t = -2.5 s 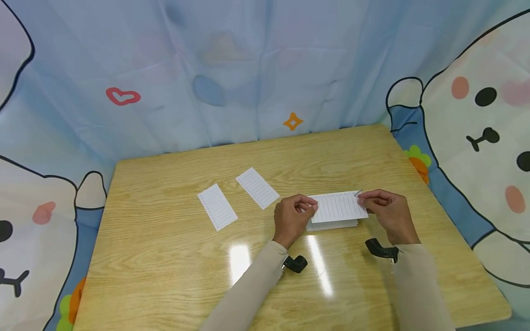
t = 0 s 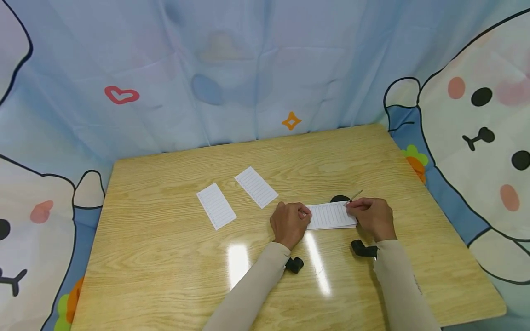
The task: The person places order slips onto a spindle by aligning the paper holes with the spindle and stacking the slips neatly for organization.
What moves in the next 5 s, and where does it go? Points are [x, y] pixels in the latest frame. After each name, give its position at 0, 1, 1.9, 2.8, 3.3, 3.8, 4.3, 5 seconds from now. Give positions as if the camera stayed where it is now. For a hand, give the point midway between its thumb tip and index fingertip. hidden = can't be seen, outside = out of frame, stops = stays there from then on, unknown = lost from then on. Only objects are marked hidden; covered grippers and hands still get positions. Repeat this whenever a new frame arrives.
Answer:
left hand: [323, 211] [314, 205] [293, 206] [263, 213] [249, 215] [239, 215] [235, 217] [232, 218]
right hand: [359, 207] [369, 191] [345, 177] [301, 173] [279, 173] [261, 180] [248, 183] [234, 187]

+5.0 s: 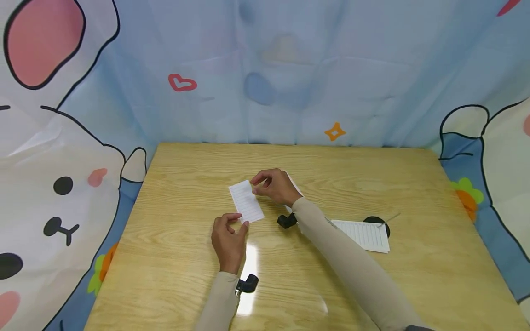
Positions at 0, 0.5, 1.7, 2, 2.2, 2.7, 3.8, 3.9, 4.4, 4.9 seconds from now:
white lined order slip: [246, 202] [246, 202] [243, 202] [246, 203] [247, 204] [245, 201] [251, 203] [252, 203] [255, 201] [263, 196]
left hand: [260, 218] [261, 217] [262, 217] [262, 217] [261, 216] [258, 216] [254, 215] [255, 214] [259, 212] [261, 204]
right hand: [267, 187] [258, 183] [256, 184] [256, 183] [257, 183] [257, 179] [272, 181] [274, 182] [282, 181] [296, 185]

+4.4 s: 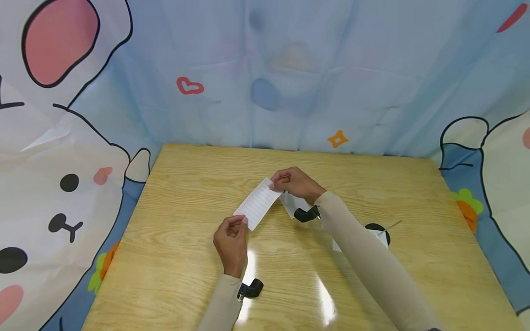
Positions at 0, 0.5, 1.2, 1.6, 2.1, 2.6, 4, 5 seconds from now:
white lined order slip: [258, 204] [266, 199] [285, 201] [301, 202] [323, 206] [342, 210] [385, 225] [385, 222]
left hand: [261, 216] [263, 207] [279, 202] [294, 200] [315, 203] [333, 206] [371, 217] [371, 215]
right hand: [285, 185] [299, 190] [323, 195] [340, 201] [362, 205] [379, 208] [426, 221] [425, 218]

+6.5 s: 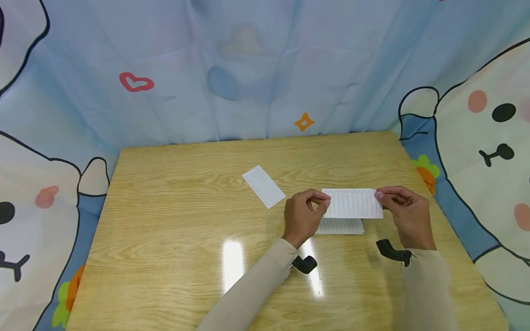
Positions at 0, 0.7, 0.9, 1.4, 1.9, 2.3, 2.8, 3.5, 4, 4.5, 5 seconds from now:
white lined order slip: [352, 203] [351, 205] [349, 205] [347, 206] [350, 205] [350, 207] [348, 209] [342, 217] [341, 222] stops
left hand: [342, 199] [339, 198] [337, 198] [336, 199] [339, 196] [338, 197] [337, 201] [334, 209] [331, 214] stops
right hand: [387, 191] [385, 189] [383, 189] [381, 190] [385, 188] [382, 189] [380, 194] [373, 201] [368, 206] stops

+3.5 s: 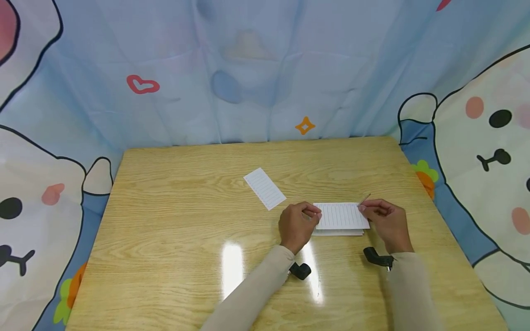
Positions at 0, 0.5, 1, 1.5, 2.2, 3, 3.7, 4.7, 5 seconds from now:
white lined order slip: [340, 216] [339, 221] [338, 222] [336, 224] [327, 228] stops
left hand: [333, 211] [331, 216] [329, 217] [329, 217] [330, 213] [307, 200] [288, 200] stops
right hand: [372, 204] [367, 209] [366, 211] [367, 211] [398, 188] [358, 167] [316, 168] [286, 172] [279, 172]

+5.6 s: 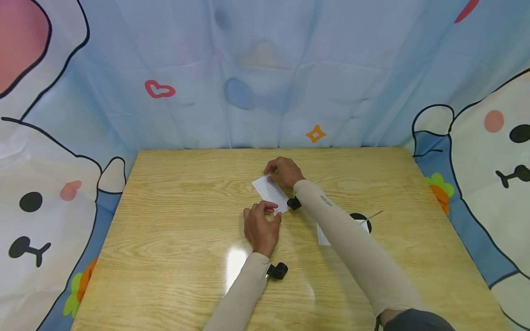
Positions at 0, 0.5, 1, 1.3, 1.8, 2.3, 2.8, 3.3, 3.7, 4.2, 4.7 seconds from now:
white lined order slip: [272, 194] [272, 194] [272, 194] [269, 193] [269, 188] [269, 187] [268, 189] [275, 190] [280, 191] [289, 192] [299, 197]
left hand: [293, 208] [293, 209] [291, 209] [290, 206] [281, 201] [277, 197] [270, 194] [272, 193] [275, 192] [283, 192] [292, 193]
right hand: [281, 176] [280, 177] [282, 177] [285, 174] [292, 170] [295, 171] [300, 178] [310, 179] [316, 183] [326, 186] [337, 193]

